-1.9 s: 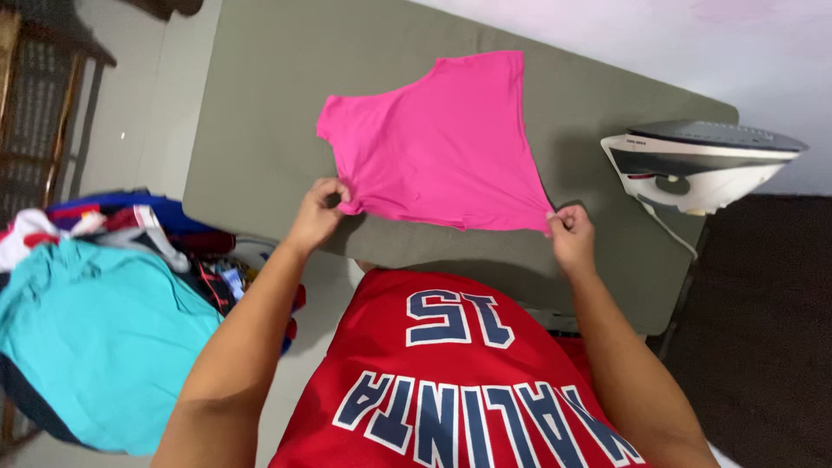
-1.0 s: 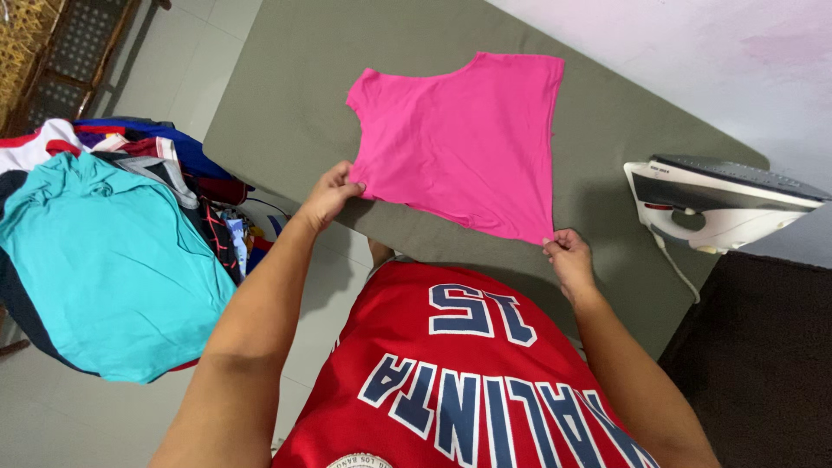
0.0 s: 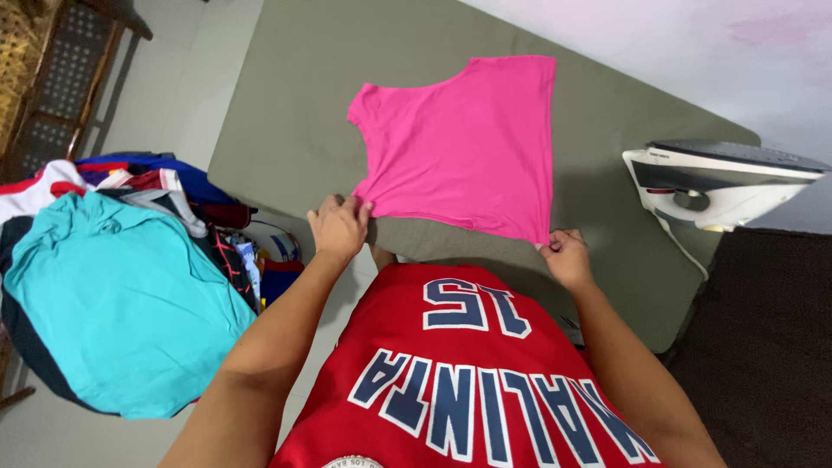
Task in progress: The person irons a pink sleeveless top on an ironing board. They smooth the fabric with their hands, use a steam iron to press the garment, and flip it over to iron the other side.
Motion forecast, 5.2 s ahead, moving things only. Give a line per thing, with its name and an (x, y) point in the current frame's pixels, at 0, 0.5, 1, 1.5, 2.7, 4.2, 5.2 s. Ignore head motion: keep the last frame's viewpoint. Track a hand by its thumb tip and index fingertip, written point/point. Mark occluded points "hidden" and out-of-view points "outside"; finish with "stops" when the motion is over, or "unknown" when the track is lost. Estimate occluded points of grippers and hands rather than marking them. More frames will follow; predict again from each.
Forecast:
pink sleeveless top: (464, 149) (469, 149) (541, 148) (549, 116) (501, 151) (510, 145) (491, 172)
left hand: (366, 207)/(354, 204) (359, 180)/(339, 164) (395, 45)/(394, 3) (382, 102)/(392, 92) (404, 113)/(393, 100) (442, 94)/(442, 80) (468, 274)/(482, 265)
right hand: (537, 245)/(547, 241) (589, 229)/(591, 217) (761, 165)/(760, 153) (662, 231)/(666, 226) (573, 232)/(588, 228) (613, 104)/(623, 80) (552, 285)/(558, 289)

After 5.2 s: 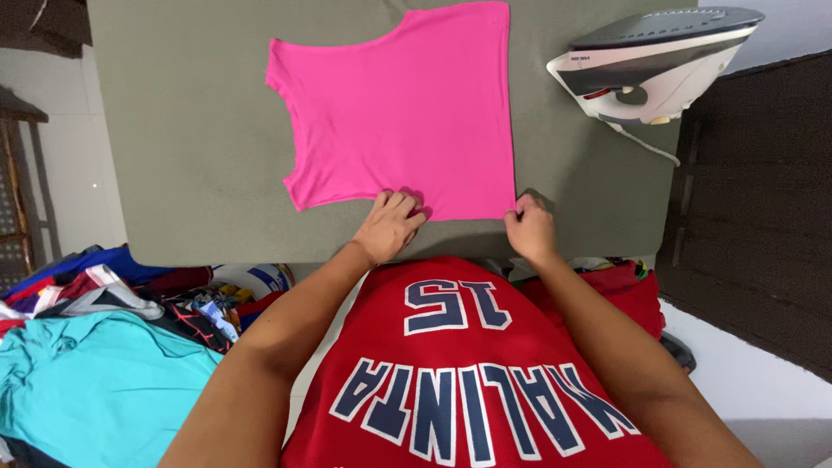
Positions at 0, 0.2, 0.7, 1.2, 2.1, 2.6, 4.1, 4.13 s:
pink sleeveless top: (400, 117) (399, 118) (402, 114) (390, 117) (405, 106) (405, 98) (374, 95) (374, 96)
white and gray steam iron: (653, 65) (653, 65) (653, 65) (653, 65) (653, 65) (653, 65) (571, 15) (558, 30)
left hand: (414, 230)/(425, 216) (407, 231)/(422, 213) (297, 172)/(284, 182) (284, 168)/(278, 163) (295, 47)/(283, 42) (312, 54)/(297, 28) (267, 160)/(259, 165) (267, 160)/(258, 164)
right hand: (508, 209)/(516, 210) (503, 215)/(513, 208) (442, 224)/(443, 200) (435, 215)/(430, 203) (489, 5)/outside (488, 14)/outside (584, 35)/(611, 3) (572, 46)/(597, 13)

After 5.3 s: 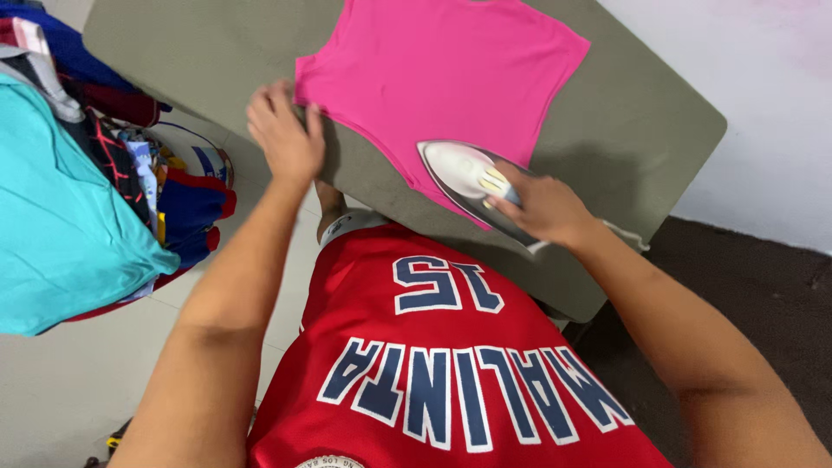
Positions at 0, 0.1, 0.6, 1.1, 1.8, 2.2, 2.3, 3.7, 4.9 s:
pink sleeveless top: (439, 78) (440, 82) (439, 64) (427, 60) (428, 50) (436, 40) stops
white and gray steam iron: (478, 191) (482, 192) (441, 151) (458, 170) (429, 130) (468, 154) (460, 142) (352, 61) (322, 46)
left hand: (316, 108)/(287, 85) (312, 93)/(288, 82) (305, 88)/(295, 77) (296, 80)/(304, 73) (309, 54)/(292, 51) (309, 50)/(296, 39) (315, 43)/(297, 37) (308, 82)/(300, 77) (307, 82)/(303, 82)
right hand: (490, 202)/(496, 169) (494, 203)/(498, 166) (446, 150)/(460, 116) (468, 173)/(479, 147) (437, 131)/(454, 104) (477, 155)/(491, 136) (467, 145)/(483, 126) (354, 50)/(378, 31) (315, 32)/(338, 6)

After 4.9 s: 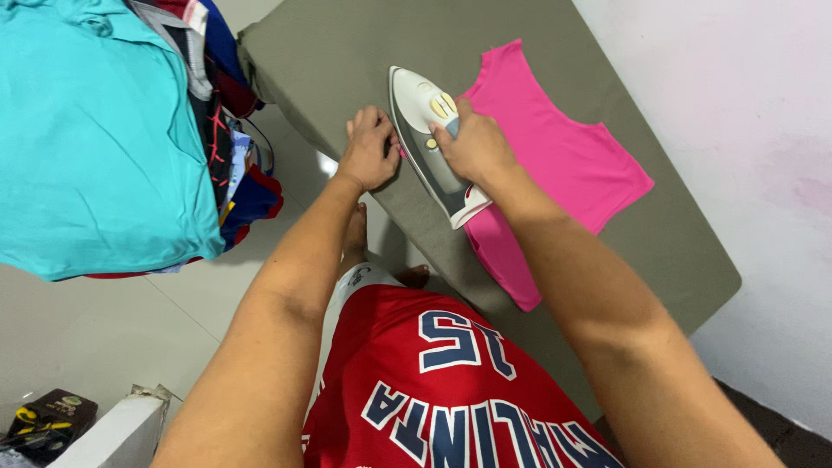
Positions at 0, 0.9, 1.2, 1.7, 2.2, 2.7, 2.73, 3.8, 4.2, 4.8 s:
pink sleeveless top: (530, 162) (520, 170) (511, 170) (500, 173) (494, 169) (500, 195) stops
white and gray steam iron: (434, 140) (513, 253) (527, 284) (524, 283) (512, 264) (552, 312) (552, 314) (548, 264) (554, 290) (556, 318)
left hand: (394, 149)/(391, 148) (412, 144)/(388, 137) (400, 127)/(388, 123) (447, 264)/(465, 258) (439, 235)/(444, 226) (468, 98)/(456, 73) (468, 96)/(457, 75) (455, 148)/(469, 110) (473, 215)/(507, 164) (520, 234)/(551, 197)
right hand: (432, 125)/(457, 107) (520, 255)/(539, 241) (534, 291)/(552, 280) (531, 291)/(548, 283) (520, 269)/(539, 261) (560, 319)/(573, 319) (561, 320)/(574, 321) (554, 265)/(569, 269) (561, 294)/(574, 296) (564, 322)/(576, 330)

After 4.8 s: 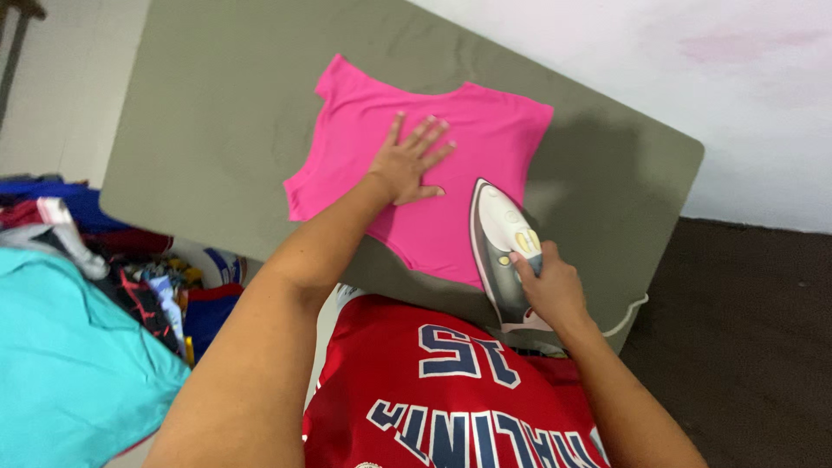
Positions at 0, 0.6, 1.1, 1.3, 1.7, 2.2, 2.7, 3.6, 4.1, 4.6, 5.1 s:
pink sleeveless top: (419, 169) (419, 169) (419, 169) (419, 169) (419, 169) (419, 169) (419, 169) (419, 169) (421, 163) (415, 157) (403, 154)
white and gray steam iron: (508, 255) (511, 202) (520, 173) (534, 152) (530, 174) (532, 180) (502, 174) (483, 155) (398, 107) (395, 104) (385, 99)
left hand: (444, 193)/(455, 144) (462, 139)/(482, 104) (468, 130)/(481, 90) (474, 128)/(481, 86) (487, 168)/(494, 126) (415, 139)/(401, 94) (416, 200)/(413, 156) (330, 83)/(309, 48) (323, 77)/(312, 67) (317, 63)/(305, 57) (333, 128)/(321, 93)
right hand: (514, 256)/(535, 256) (515, 201)/(533, 208) (528, 162)/(548, 170) (542, 138)/(559, 149) (542, 162)/(560, 170) (539, 172)/(558, 173) (509, 174)/(528, 155) (490, 161)/(502, 133) (405, 103)/(424, 83) (402, 100)/(422, 83) (389, 91)/(410, 73)

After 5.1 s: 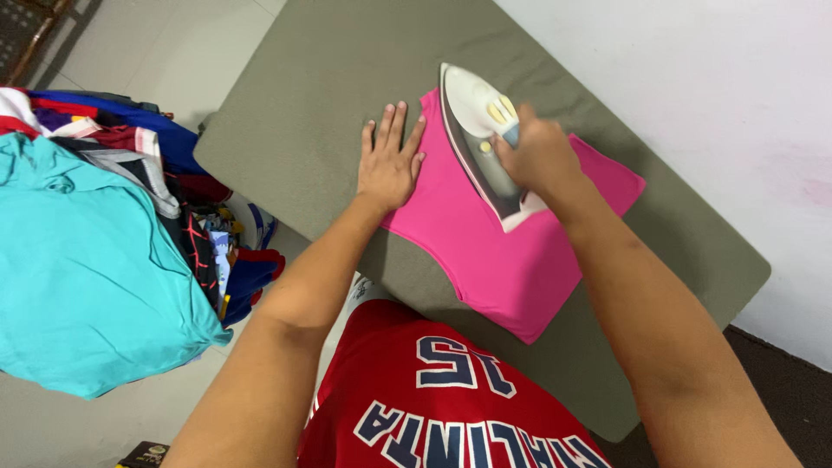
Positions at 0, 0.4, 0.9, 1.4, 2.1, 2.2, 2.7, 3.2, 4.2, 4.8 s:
pink sleeveless top: (498, 211) (498, 211) (498, 211) (482, 210) (487, 215) (487, 215) (499, 230) (497, 234) (490, 238) (482, 228)
white and gray steam iron: (486, 143) (480, 129) (525, 226) (484, 184) (549, 275) (561, 304) (533, 331) (539, 350) (550, 338) (570, 298)
left hand: (424, 152)/(423, 117) (424, 147)/(422, 111) (395, 221)/(396, 186) (428, 280)/(443, 272) (386, 209)/(372, 190) (385, 204)/(363, 183) (380, 214)/(373, 195) (505, 198)/(512, 175) (583, 209)/(598, 189) (611, 202)/(616, 187)
right hand: (494, 138)/(519, 125) (488, 123)/(513, 106) (536, 234)/(553, 215) (495, 184)/(513, 154) (562, 285)/(585, 272) (568, 311)/(588, 302) (540, 340)/(557, 334) (544, 358)/(562, 363) (552, 345)/(562, 357) (577, 301)/(588, 312)

